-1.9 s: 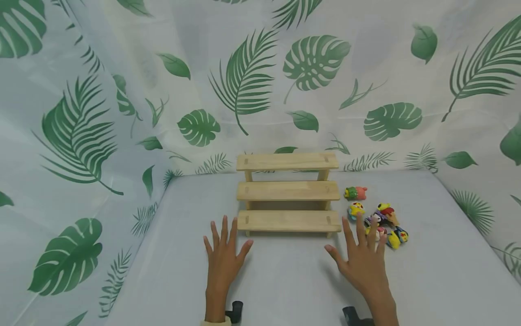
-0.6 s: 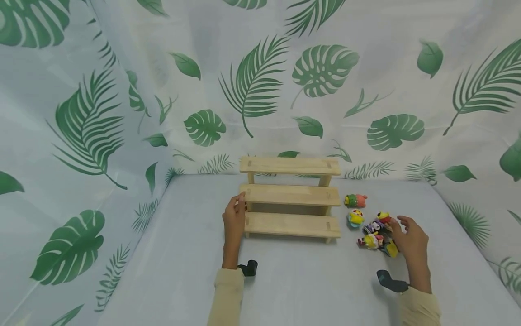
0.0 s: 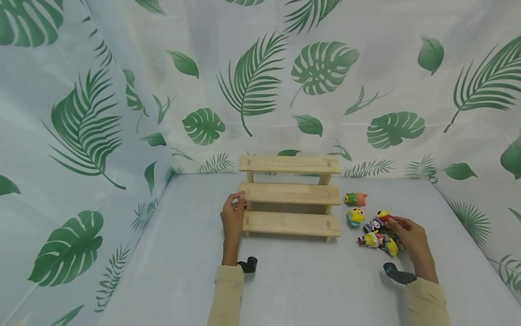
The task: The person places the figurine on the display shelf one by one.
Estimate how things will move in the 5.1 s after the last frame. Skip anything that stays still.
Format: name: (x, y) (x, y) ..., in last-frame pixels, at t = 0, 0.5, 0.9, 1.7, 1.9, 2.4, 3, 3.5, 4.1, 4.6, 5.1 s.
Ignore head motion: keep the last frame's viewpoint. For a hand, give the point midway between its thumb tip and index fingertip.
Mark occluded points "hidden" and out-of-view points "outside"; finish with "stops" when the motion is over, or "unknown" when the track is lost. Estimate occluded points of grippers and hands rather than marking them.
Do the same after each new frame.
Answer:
red figurine with yellow head: (387, 219) (387, 218) (390, 217) (408, 203) (406, 204) (393, 203) (382, 199) (357, 194) (327, 195) (306, 178) (300, 164)
right hand: (400, 218) (400, 218) (402, 216) (420, 199) (413, 199) (404, 199) (389, 197) (366, 195) (339, 193) (320, 179) (303, 168)

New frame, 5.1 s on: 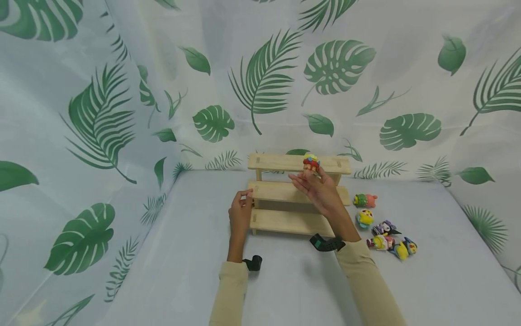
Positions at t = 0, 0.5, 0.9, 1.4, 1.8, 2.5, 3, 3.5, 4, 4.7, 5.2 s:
red figurine with yellow head: (311, 164) (293, 156) (281, 157) (277, 155) (275, 152) stops
right hand: (314, 167) (296, 160) (286, 158) (283, 155) (280, 153) (281, 156) (280, 155) (281, 156) (287, 160) (319, 175) (371, 183)

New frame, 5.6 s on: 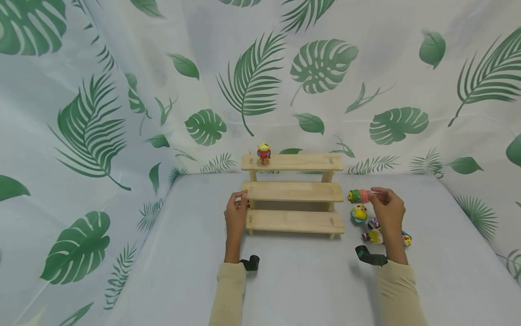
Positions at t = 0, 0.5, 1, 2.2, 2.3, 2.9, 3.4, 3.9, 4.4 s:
yellow figurine with white hat: (359, 215) (359, 215) (359, 214) (355, 215) (353, 215) (348, 214) (350, 211) (354, 203) (359, 197)
right hand: (379, 190) (369, 205) (367, 206) (359, 213) (357, 213) (352, 214) (354, 207) (358, 200) (365, 193)

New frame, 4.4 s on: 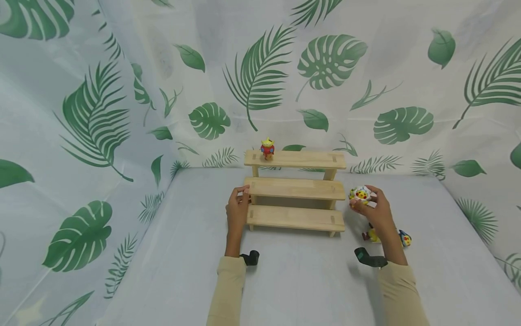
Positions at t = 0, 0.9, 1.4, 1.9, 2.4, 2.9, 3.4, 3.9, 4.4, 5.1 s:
yellow figurine with white hat: (361, 196) (373, 166) (351, 152) (327, 152) (319, 150) (315, 152) stops
right hand: (367, 192) (379, 165) (353, 154) (333, 154) (325, 153) stops

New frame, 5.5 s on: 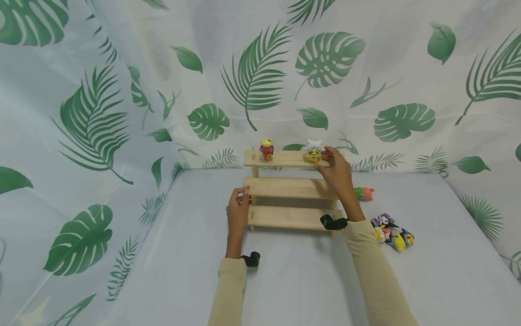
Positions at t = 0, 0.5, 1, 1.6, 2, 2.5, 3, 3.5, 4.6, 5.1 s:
pink-hooded figurine in yellow outfit: (382, 235) (382, 235) (382, 235) (378, 233) (378, 233) (377, 233) (377, 233) (372, 236) (363, 235) (370, 233)
right hand: (327, 156) (341, 167) (356, 191) (389, 223) (388, 230) (385, 231) (383, 233) (377, 235) (370, 234) (376, 230)

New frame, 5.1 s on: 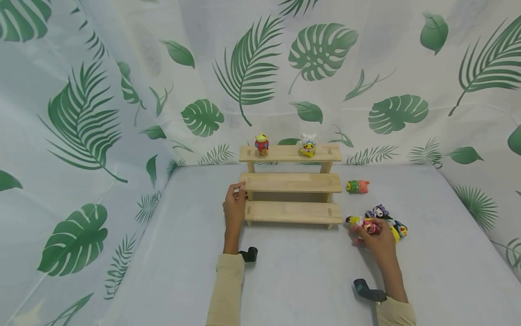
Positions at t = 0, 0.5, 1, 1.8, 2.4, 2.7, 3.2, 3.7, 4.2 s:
pink-hooded figurine in yellow outfit: (365, 225) (369, 222) (368, 220) (362, 214) (362, 213) (362, 213) (357, 207) (343, 199) (324, 189)
right hand: (371, 222) (377, 216) (379, 213) (375, 201) (375, 203) (377, 204) (369, 198) (353, 190) (331, 185)

